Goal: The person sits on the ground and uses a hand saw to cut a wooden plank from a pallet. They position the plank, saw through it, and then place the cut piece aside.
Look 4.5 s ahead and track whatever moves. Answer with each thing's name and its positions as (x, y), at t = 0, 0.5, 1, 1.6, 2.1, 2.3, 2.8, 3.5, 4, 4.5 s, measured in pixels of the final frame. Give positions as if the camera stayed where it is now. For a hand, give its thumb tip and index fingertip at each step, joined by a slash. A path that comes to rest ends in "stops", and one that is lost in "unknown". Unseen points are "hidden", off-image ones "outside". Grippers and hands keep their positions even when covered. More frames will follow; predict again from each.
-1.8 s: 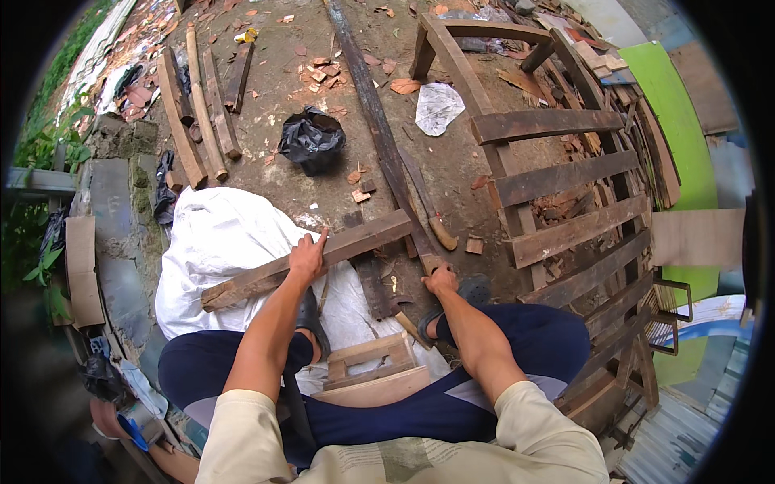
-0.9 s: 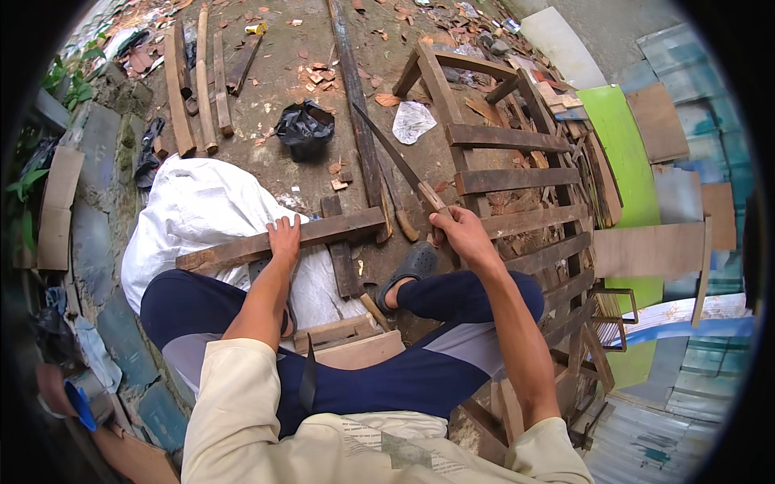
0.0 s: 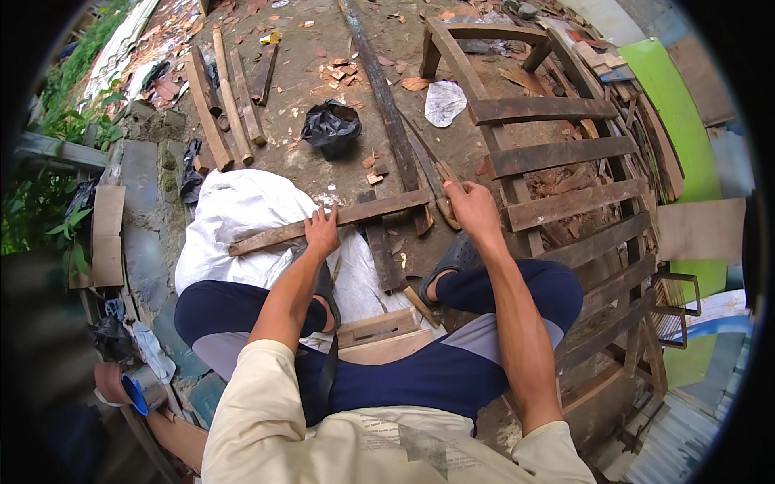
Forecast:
brown wooden plank: (329, 219) (326, 218) (333, 220) (325, 222) (326, 236) (325, 235) (328, 233) (331, 215) (335, 220) (337, 220)
hand saw with wooden handle: (436, 162) (424, 163) (443, 147) (417, 169) (406, 182) (408, 183) (409, 178) (466, 159) (462, 172) (429, 219)
left hand: (333, 236)/(333, 204) (366, 264)/(349, 244) (365, 234)/(351, 209) (347, 228)/(333, 205) (343, 236)/(345, 224) (341, 240)/(344, 225) (353, 236)/(343, 217) (372, 215)/(361, 190) (387, 217)/(368, 204) (394, 214)/(375, 202)
right hand: (445, 184)/(455, 193) (441, 186)/(443, 203) (449, 158)/(454, 170) (445, 194)/(457, 209) (436, 197)/(454, 214) (439, 197)/(455, 214) (440, 196)/(454, 210) (481, 190)/(484, 207) (478, 214)/(483, 219) (438, 246)/(449, 259)

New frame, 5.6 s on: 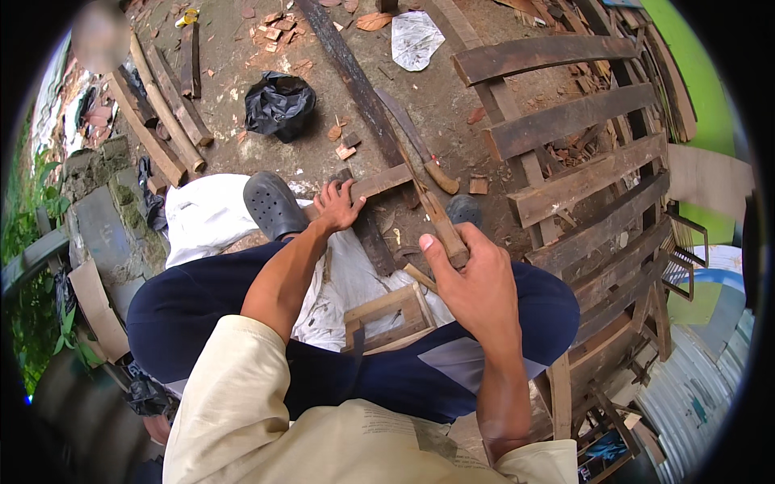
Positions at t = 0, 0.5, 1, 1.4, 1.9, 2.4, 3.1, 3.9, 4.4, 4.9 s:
hand saw with wooden handle: (419, 188) (396, 217) (398, 242) (392, 230) (391, 226) (395, 247) (397, 235) (398, 255) (397, 256) (395, 246)
left hand: (365, 199)/(350, 181) (378, 179)/(363, 169) (378, 176)/(349, 170) (374, 178)/(343, 175) (369, 179)/(338, 176) (365, 176)/(334, 174) (375, 177)/(345, 174) stops
right hand: (425, 238)/(443, 243) (411, 257)/(425, 257) (411, 290)/(427, 287) (402, 279)/(410, 246) (401, 281)/(409, 244) (403, 306)/(412, 266) (408, 289)/(417, 258) (407, 314)/(418, 282) (401, 311)/(414, 274) (404, 289)/(411, 256)

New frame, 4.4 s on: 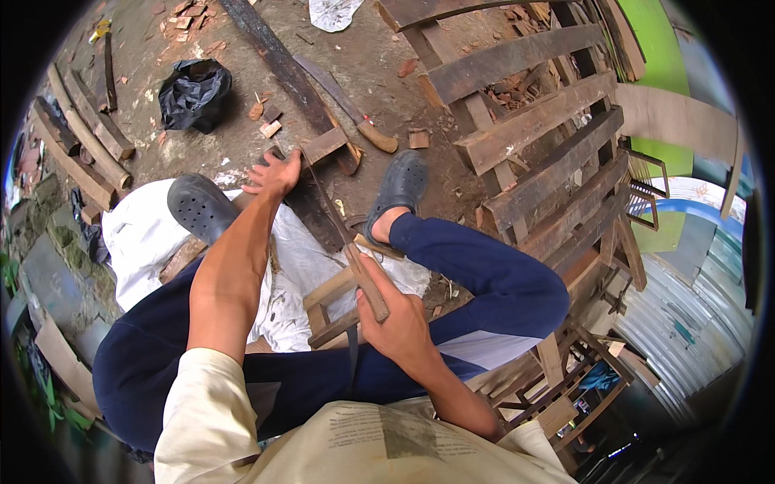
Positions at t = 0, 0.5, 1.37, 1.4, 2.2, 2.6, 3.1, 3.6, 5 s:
hand saw with wooden handle: (340, 232) (337, 221) (313, 184) (322, 194) (334, 220) (335, 227) (338, 226) (412, 257) (344, 237)
right hand: (358, 292)/(363, 248) (356, 266)/(356, 228) (351, 261)/(348, 216) (350, 263)/(347, 218) (369, 281)/(365, 238) (368, 283)/(363, 239) (372, 277)/(367, 236) (435, 327)/(445, 289) (370, 289)/(373, 254)

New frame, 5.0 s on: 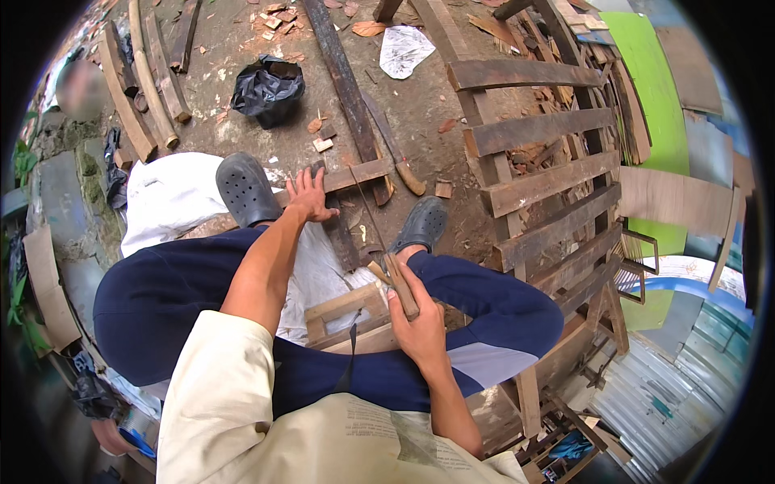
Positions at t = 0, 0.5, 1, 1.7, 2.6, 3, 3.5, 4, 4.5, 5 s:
hand saw with wooden handle: (381, 242) (374, 227) (366, 212) (452, 255) (409, 249) (384, 243) (374, 224) (364, 219) (379, 251) (375, 209)
left hand: (337, 214)/(319, 168) (336, 219)/(322, 169) (334, 221)/(320, 172) (354, 198)/(327, 159) (326, 198)/(314, 180) (333, 205)/(321, 180) (341, 199)/(297, 170) (341, 200)/(299, 170) stops
right hand: (393, 292)/(402, 263) (388, 275)/(390, 237) (385, 271)/(387, 233) (457, 320)/(471, 286) (420, 298)/(428, 266) (398, 296)/(405, 264) (385, 277)/(387, 241) (383, 277)/(385, 239) (396, 299)/(396, 259) (397, 256)/(396, 223)

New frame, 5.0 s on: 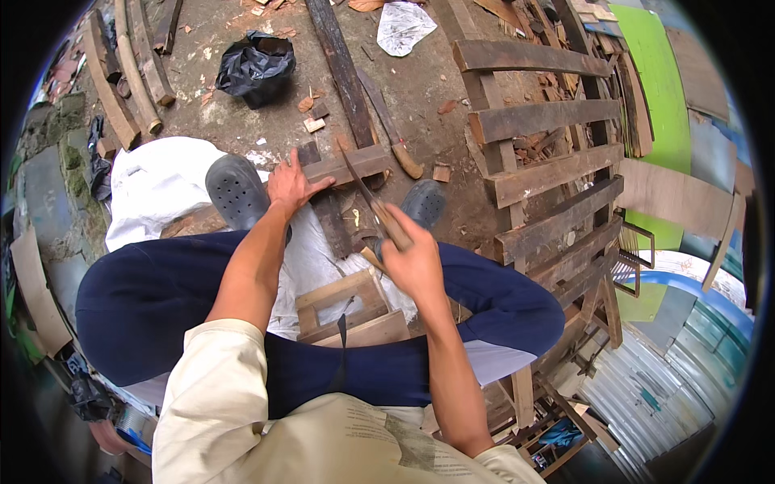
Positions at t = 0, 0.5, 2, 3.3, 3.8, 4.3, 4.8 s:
hand saw with wooden handle: (368, 196) (370, 193) (374, 212) (381, 230) (408, 210) (376, 218) (377, 223)
left hand: (332, 181)/(291, 147) (331, 179)/(290, 147) (336, 182)/(332, 155) (333, 199)/(304, 171) (303, 186)/(299, 161) (334, 173)/(306, 148) (328, 150)/(296, 143)
right hand: (392, 248)/(391, 211) (385, 249)/(390, 210) (370, 263)/(386, 227) (383, 277)/(398, 245) (408, 262)/(423, 235) (384, 268)/(395, 242) (385, 275)/(393, 248)

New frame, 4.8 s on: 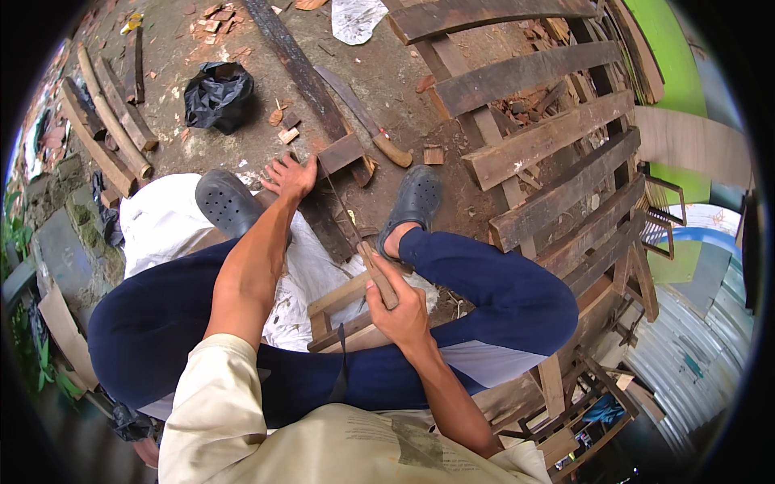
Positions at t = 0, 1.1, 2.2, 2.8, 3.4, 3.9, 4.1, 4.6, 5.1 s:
hand saw with wooden handle: (354, 230) (355, 225) (348, 214) (344, 189) (362, 228) (347, 213) (344, 195) (357, 226) (350, 225)
right hand: (370, 282)/(375, 253) (359, 270)/(366, 239) (359, 257)/(366, 231) (357, 232)/(365, 209) (392, 277)/(387, 243) (374, 264)/(367, 228) (371, 247)/(364, 212) (381, 277)/(378, 240) (380, 274)/(372, 237)

